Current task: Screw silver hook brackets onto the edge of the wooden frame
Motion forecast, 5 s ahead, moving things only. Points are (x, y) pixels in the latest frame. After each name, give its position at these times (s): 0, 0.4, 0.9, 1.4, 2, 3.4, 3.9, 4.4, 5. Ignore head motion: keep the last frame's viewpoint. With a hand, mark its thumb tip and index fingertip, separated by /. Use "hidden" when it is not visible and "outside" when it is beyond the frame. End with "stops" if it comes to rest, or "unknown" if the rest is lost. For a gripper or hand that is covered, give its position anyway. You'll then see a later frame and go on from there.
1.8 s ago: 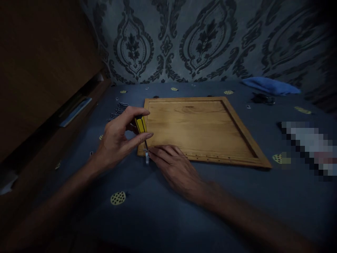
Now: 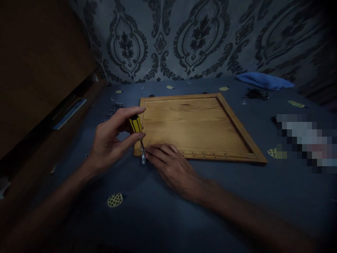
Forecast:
yellow-handled screwdriver: (137, 130) (139, 132) (136, 131) (135, 130) (135, 131) (141, 129) (142, 128) (141, 127) (130, 132)
left hand: (147, 134)/(148, 111) (149, 135)/(148, 114) (148, 133)/(146, 113) (146, 132)/(146, 114) (147, 123)/(147, 120) (172, 104)/(153, 131) (175, 100)/(145, 133) (176, 103)/(146, 133) (162, 95)/(131, 135)

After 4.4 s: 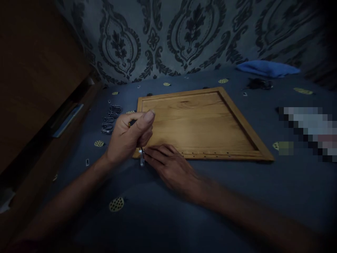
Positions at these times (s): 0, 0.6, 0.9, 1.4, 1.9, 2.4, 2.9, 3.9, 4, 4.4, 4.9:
yellow-handled screwdriver: (135, 131) (124, 137) (126, 136) (123, 134) (123, 135) (119, 132) (122, 144) (127, 158) stops
left hand: (164, 106)/(139, 138) (145, 102)/(124, 141) (144, 95)/(125, 139) (143, 101)/(121, 137) (143, 100)/(120, 139) (135, 95)/(119, 136) (98, 128)/(105, 144) (103, 143)/(107, 146) (104, 145)/(108, 148) (106, 145)/(108, 150) (108, 144)/(108, 148)

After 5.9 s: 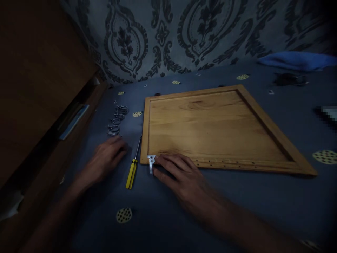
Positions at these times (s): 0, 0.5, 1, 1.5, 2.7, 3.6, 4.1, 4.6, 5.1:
left hand: (126, 148)/(125, 153) (157, 177)/(155, 157) (159, 176)/(158, 160) (160, 175)/(158, 161) (125, 152)/(126, 154) (149, 157)/(148, 163) (151, 158)/(150, 163) (152, 157)/(147, 163) (155, 159)/(150, 160)
right hand: (164, 175)/(150, 168) (173, 169)/(158, 157) (171, 166)/(157, 158) (172, 167)/(155, 157) (167, 170)/(153, 163) (168, 172)/(152, 165) stops

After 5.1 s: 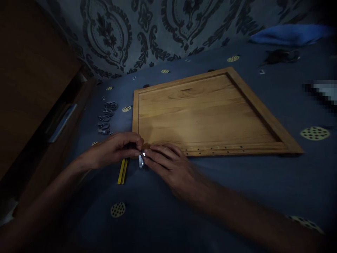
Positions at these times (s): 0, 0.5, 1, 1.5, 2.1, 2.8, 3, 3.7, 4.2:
yellow-handled screwdriver: (125, 162) (125, 162) (125, 162) (125, 162) (125, 162) (125, 162) (125, 162) (125, 162) (122, 172)
left hand: (143, 152)/(139, 155) (143, 151)/(142, 154) (143, 151)/(143, 154) (141, 151)/(141, 155) (143, 152)/(143, 155) (144, 151)/(144, 156) (142, 151)/(144, 153) (114, 149)/(114, 151) (113, 169)/(128, 166)

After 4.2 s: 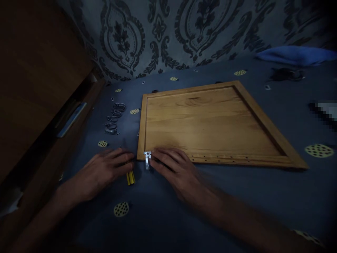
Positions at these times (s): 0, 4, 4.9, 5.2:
yellow-handled screwdriver: (130, 171) hidden (141, 136) (139, 135)
right hand: (162, 167)/(146, 162) (157, 173)/(146, 163) (159, 169)/(145, 161) (160, 168)/(145, 162)

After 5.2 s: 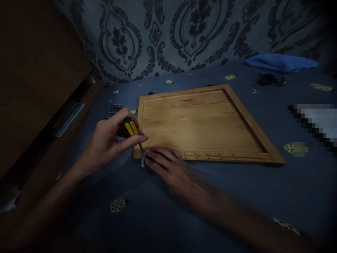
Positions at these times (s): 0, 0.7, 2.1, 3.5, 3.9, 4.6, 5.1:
yellow-handled screwdriver: (134, 132) (135, 135) (134, 135) (129, 139) (126, 158) hidden hidden
left hand: (153, 137)/(138, 132) (151, 139)/(140, 132) (146, 139)/(139, 131) (130, 139)/(128, 141) (128, 174)/(133, 157) (147, 170)/(144, 152) (148, 170)/(144, 153)

